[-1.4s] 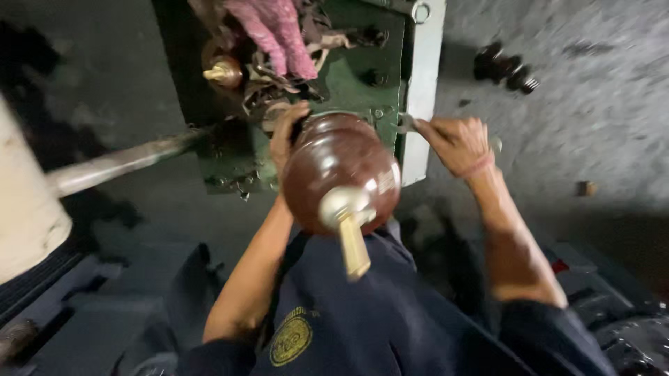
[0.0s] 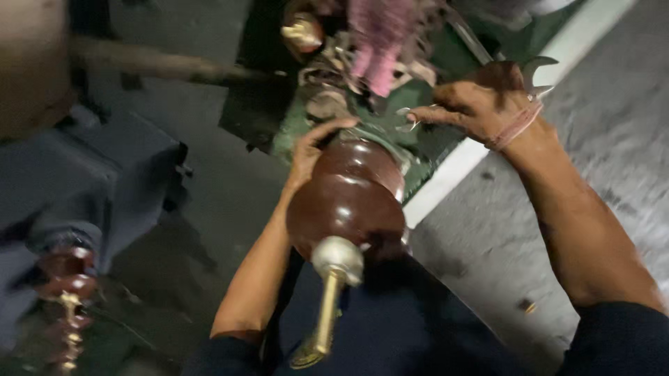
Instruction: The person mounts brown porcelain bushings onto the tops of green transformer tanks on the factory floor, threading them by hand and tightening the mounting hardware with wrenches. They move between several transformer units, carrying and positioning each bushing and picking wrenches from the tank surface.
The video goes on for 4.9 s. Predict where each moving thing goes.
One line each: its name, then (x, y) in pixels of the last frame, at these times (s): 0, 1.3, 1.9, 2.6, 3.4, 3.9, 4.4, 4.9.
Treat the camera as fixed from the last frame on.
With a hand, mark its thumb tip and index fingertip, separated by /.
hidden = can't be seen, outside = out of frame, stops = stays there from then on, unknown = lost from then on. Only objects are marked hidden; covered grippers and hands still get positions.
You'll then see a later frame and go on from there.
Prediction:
steel open-ended wrench: (476, 97) hidden (503, 303) outside hidden hidden hidden hidden
left hand: (356, 155)/(353, 123) (360, 154)/(365, 125) (310, 173)/(305, 175) (618, 53)/(621, 40) unknown
right hand: (413, 130)/(441, 117) (574, 218)/(563, 226) (495, 297)/(502, 300) outside unknown

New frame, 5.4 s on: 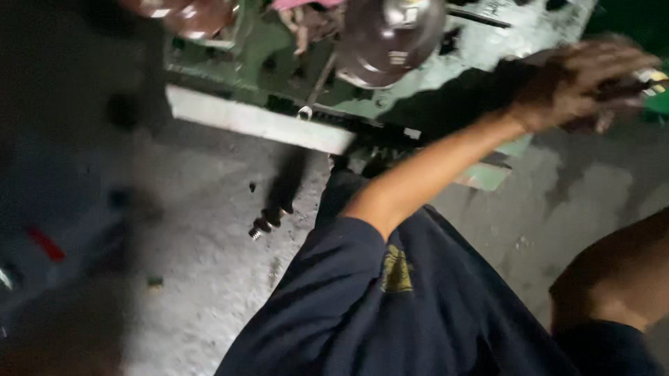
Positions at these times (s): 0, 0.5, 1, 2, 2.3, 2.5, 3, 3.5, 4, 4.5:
steel open-ended wrench: (490, 246) (422, 303) (522, 223) (597, 247) (560, 212) (576, 211) outside outside outside outside
left hand: (643, 99)/(668, 51) (589, 94)/(616, 55) (543, 62)/(531, 31) (577, 242)/(592, 238) (564, 216)/(557, 210) (580, 218)/(573, 209) outside outside outside outside
right hand: (624, 33)/(614, 51) (423, 275)/(423, 285) (541, 215)/(516, 217) (613, 258)/(600, 249) outside outside outside outside outside outside

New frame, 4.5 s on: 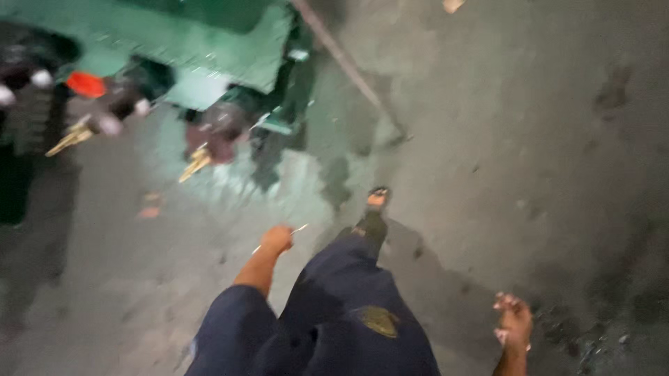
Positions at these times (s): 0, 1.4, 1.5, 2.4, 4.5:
steel open-ended wrench: (280, 238) outside outside outside outside
left hand: (289, 241)/(293, 235) outside outside outside outside
right hand: (501, 287)/(503, 294) outside outside outside outside

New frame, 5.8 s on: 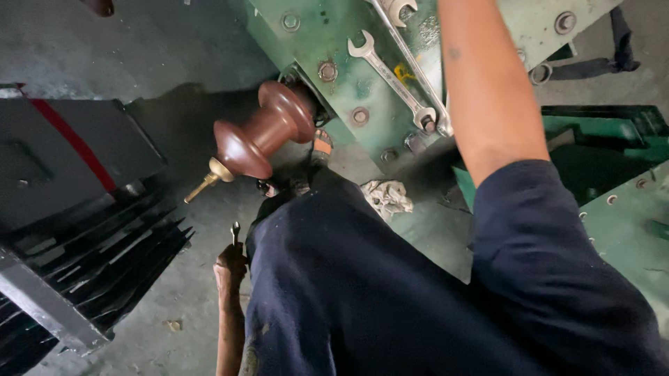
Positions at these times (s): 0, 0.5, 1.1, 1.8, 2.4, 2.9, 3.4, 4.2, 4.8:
steel open-ended wrench: (235, 247) (237, 247) (232, 226) (241, 249) (249, 266) (253, 331) outside outside outside
large steel open-ended wrench: (392, 81) (392, 81) (393, 80) (361, 65) (371, 30) (120, 359) outside outside outside
left hand: (241, 246)/(244, 251) (242, 245)/(246, 248) (236, 226)/(240, 228) (245, 247)/(249, 255) (252, 265)/(250, 263) (254, 330)/(261, 327) outside/(251, 373) outside outside

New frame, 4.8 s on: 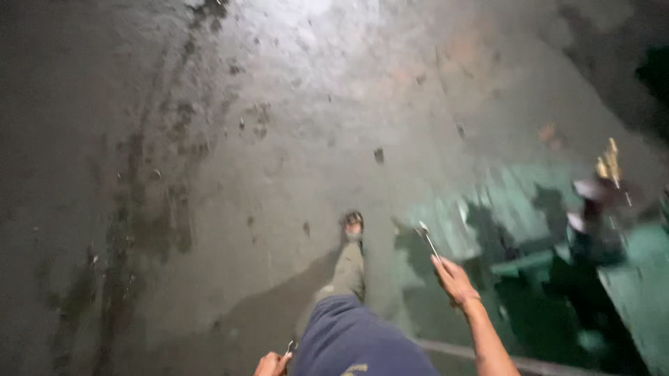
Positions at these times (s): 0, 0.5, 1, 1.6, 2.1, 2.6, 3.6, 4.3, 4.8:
steel open-ended wrench: (286, 357) (363, 84) (374, 68) outside outside outside outside outside outside
large steel open-ended wrench: (436, 254) (471, 210) (529, 30) outside outside outside outside outside outside
left hand: (296, 349)/(286, 361) (377, 89)/(368, 91) (387, 65)/(374, 70) outside outside outside outside outside outside
right hand: (434, 264)/(437, 278) (465, 189)/(468, 209) (527, 31)/(525, 51) outside outside outside outside outside outside

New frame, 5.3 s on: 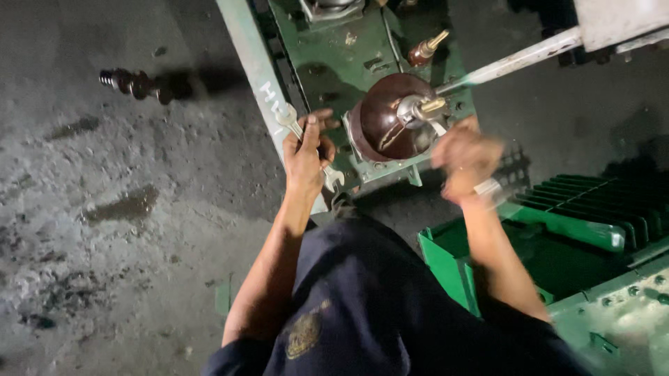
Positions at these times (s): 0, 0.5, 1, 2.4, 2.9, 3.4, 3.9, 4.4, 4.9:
steel open-ended wrench: (309, 146) (344, 124) (378, 128) (395, 126) hidden hidden hidden (273, 213) (352, 211)
large steel open-ended wrench: (452, 146) (402, 161) (482, 126) (498, 190) (434, 179) (405, 194) (336, 91) (331, 80) (331, 80)
left hand: (314, 120)/(330, 116) (366, 101)/(377, 92) (419, 117)/(422, 99) (429, 125)/(430, 107) (337, 128)/(338, 129) (300, 187)/(309, 192) (241, 186)/(246, 193) (278, 154)/(288, 165) (383, 193)/(383, 197)
right hand: (436, 159)/(449, 150) (395, 151)/(416, 138) (526, 100)/(499, 120) (533, 167)/(507, 184) (428, 161)/(424, 172) (402, 179)/(389, 176) (298, 92)/(313, 82) (261, 211)/(269, 196) (356, 204)/(337, 210)

